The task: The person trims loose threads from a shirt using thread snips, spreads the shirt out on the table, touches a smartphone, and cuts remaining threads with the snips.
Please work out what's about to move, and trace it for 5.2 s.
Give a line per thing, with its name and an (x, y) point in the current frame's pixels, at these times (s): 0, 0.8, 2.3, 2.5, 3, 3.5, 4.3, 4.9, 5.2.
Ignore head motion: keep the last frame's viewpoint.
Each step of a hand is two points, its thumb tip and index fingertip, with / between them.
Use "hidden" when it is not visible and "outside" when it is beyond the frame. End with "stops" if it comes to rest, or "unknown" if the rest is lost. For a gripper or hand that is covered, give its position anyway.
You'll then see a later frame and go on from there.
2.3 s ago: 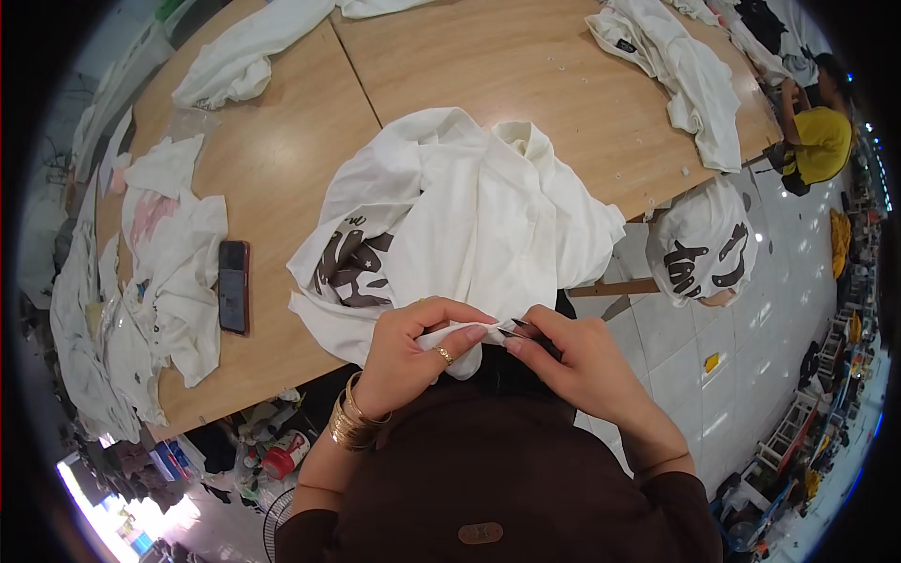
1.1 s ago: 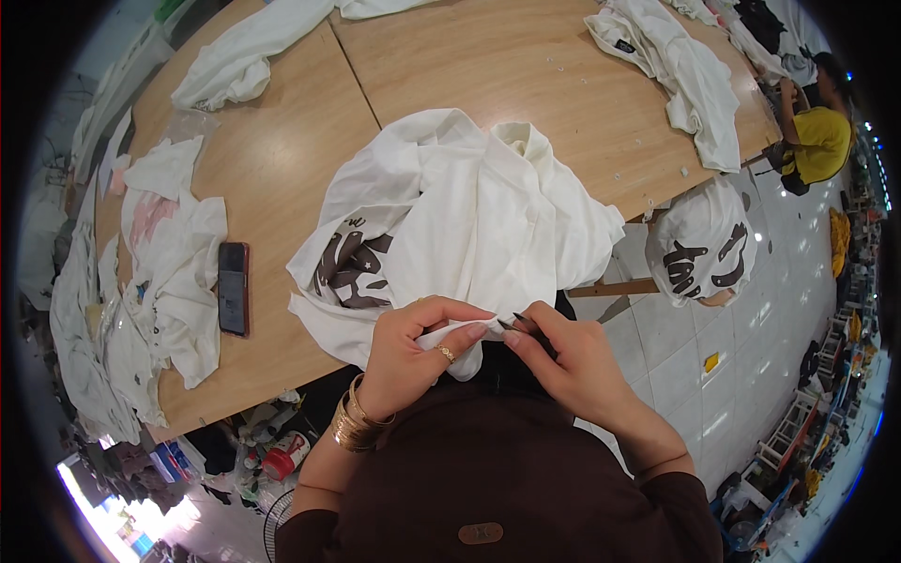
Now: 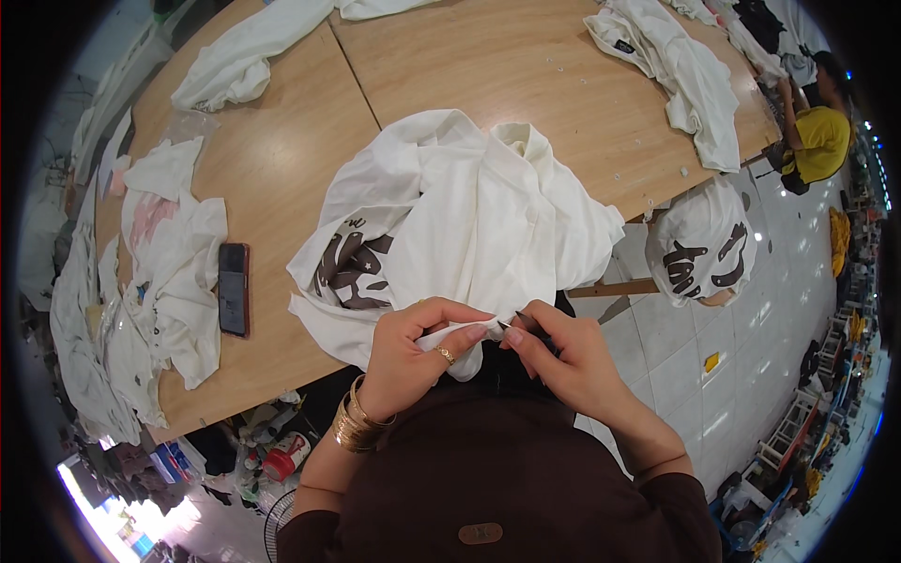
blue-handled thread snips: (531, 329) (540, 348) (525, 334) (525, 334) (538, 340) (527, 331) (540, 353) (601, 315) (545, 344)
right hand: (511, 337)/(519, 336) (509, 314)/(522, 351) (510, 340)/(523, 337) (509, 342)/(522, 338) (509, 329)/(514, 339) (507, 340)/(520, 338) (506, 320)/(520, 353) (605, 253)/(599, 296) (506, 340)/(499, 320)

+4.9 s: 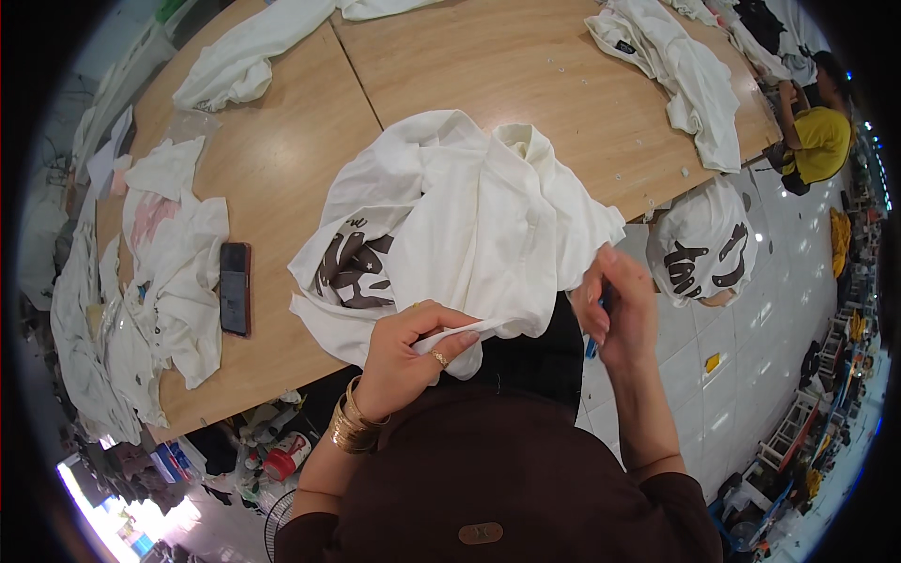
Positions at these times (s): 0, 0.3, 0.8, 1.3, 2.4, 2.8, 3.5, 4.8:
blue-handled thread snips: (601, 312) (545, 342) (552, 333) (602, 267) (568, 309) (543, 323) (531, 335) (571, 341)
left hand: (471, 337)/(473, 327) (475, 335)/(479, 322) (475, 332)/(479, 319) (403, 314)/(410, 302) (440, 324)/(445, 312) (444, 328)/(448, 313) (455, 333)/(458, 316) (463, 342)/(471, 325)
right hand: (604, 251)/(598, 294) (506, 338)/(499, 318) (505, 331)/(512, 326) (575, 266)/(581, 270) (526, 303)/(531, 317) (497, 323)/(498, 315) (479, 342)/(487, 328) (529, 334)/(524, 323)

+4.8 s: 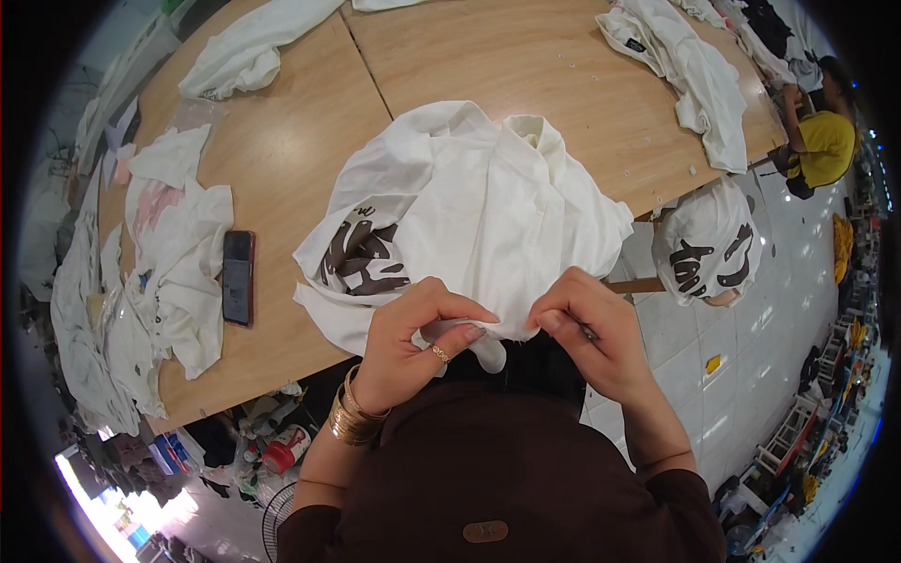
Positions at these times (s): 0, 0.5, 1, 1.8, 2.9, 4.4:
blue-handled thread snips: (584, 332) (553, 324) (528, 331) (566, 326) (599, 313) (564, 359)
right hand: (542, 324)/(537, 312) (524, 344)/(535, 302) (517, 343)/(528, 320) (514, 341)/(525, 307) (567, 309)/(557, 309) (533, 330)/(524, 379)

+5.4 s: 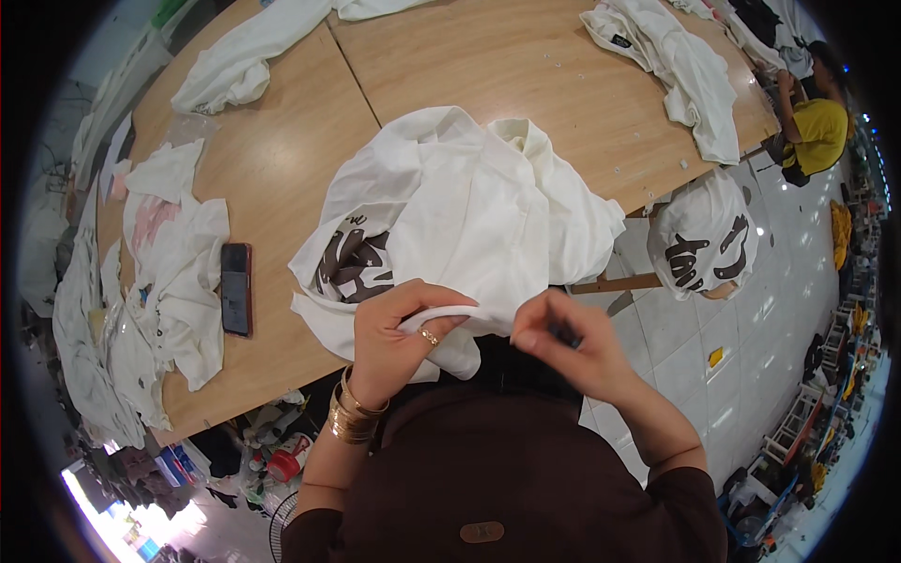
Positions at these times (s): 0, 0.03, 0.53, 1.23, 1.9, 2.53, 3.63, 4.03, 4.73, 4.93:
white shirt with brown lettering: (453, 234) (454, 234) (452, 235) (450, 236) (450, 235) (449, 236) (450, 236) (442, 238) (424, 245) (424, 243)
blue-handled thread snips: (563, 332) (570, 321) (569, 339) (571, 371) (549, 382) (540, 371) (588, 345) (614, 292) (593, 239) (537, 271)
left hand: (462, 323)/(468, 300) (462, 324)/(469, 302) (476, 342)/(477, 321) (482, 351)/(479, 330) (485, 355)/(483, 337) (485, 358)/(486, 340) (474, 343)/(469, 329) (463, 326)/(453, 313) (428, 288)/(438, 294) (411, 260)/(423, 264)
right hand: (520, 337)/(518, 327) (523, 333)/(522, 321) (512, 337)/(517, 321) (543, 361)/(523, 359) (521, 374)/(502, 381) (517, 376)/(500, 387) (526, 340)/(517, 322) (565, 287)/(566, 277) (552, 234)/(552, 231) (490, 267)/(500, 256)

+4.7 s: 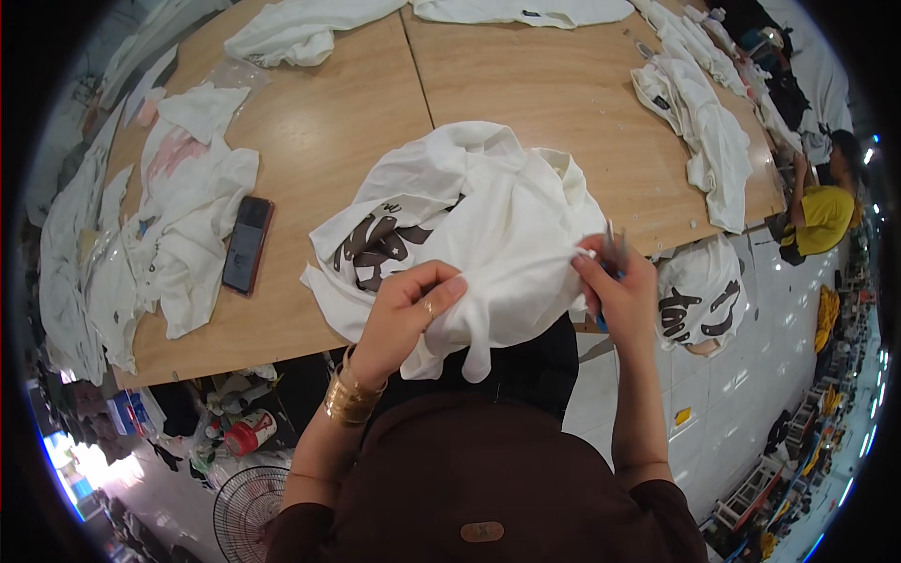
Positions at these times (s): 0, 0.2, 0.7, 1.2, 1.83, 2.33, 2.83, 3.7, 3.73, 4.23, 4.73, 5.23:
white shirt with brown lettering: (459, 242) (456, 241) (449, 229) (441, 228) (444, 233) (420, 151) outside (530, 154) (530, 154) (485, 173) (485, 188) (497, 191)
blue-handled thread snips: (612, 267) (559, 286) (565, 243) (561, 247) (593, 269) (783, 120) hidden (667, 278) (666, 276) (670, 267) (675, 274) (655, 289)
left hand: (460, 281)/(465, 290) (445, 253)/(454, 260) (429, 233)/(420, 223) (469, 282)/(479, 281) (298, 285)/(304, 254) (145, 231)/(148, 166) unknown
right hand: (578, 256)/(577, 254) (518, 274)/(528, 266) (532, 222)/(520, 220) (529, 232)/(515, 220) (554, 266)/(559, 242) (721, 83)/(709, 52) unknown

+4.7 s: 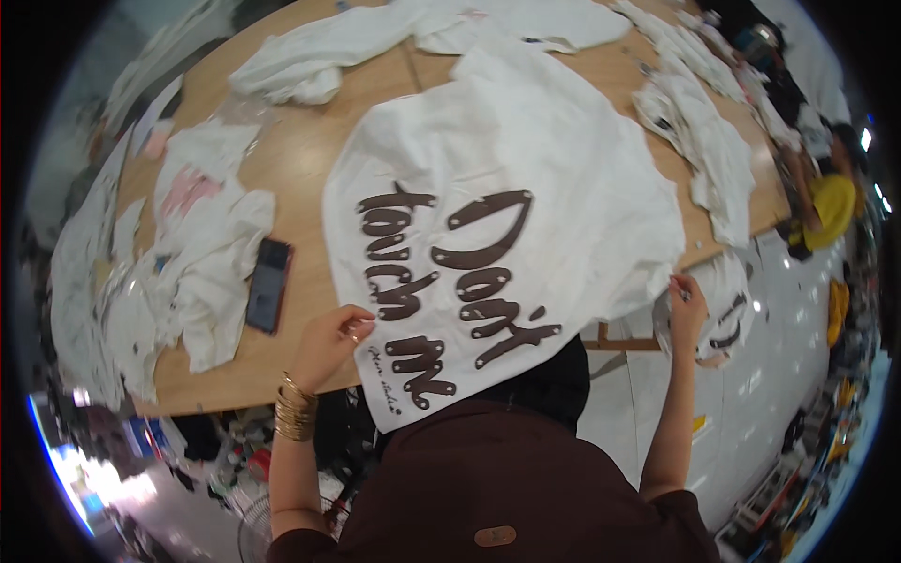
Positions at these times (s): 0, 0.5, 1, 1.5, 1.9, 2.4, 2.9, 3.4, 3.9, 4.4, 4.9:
white shirt with brown lettering: (496, 218) (508, 221) (551, 219) (574, 233) (555, 206) (502, 193) (477, 206) (470, 206) (469, 206) (478, 204) (487, 204)
blue-handled thread snips: (683, 293) (664, 307) (688, 338) (696, 362) (674, 329) (646, 192) (546, 361) (535, 361) (535, 357) (534, 344) (545, 344)
left hand: (374, 335)/(374, 325) (461, 354)/(450, 336) (533, 389)/(534, 357) (595, 331)/(622, 315) (577, 276)/(573, 272) (493, 259)/(493, 241) (481, 300)/(486, 305) (485, 321)/(492, 314) (486, 324)/(495, 313) (500, 324)/(511, 311) (509, 325)/(516, 308)
right hand: (674, 279)/(675, 276) (653, 290)/(655, 290) (696, 308)/(687, 319) (710, 334)/(700, 342) (646, 305)/(659, 291) (607, 196)/(605, 164) (523, 353)/(507, 357) (513, 357)/(505, 370) (511, 349)/(503, 370) (535, 323)/(517, 359) (551, 321)/(538, 371)

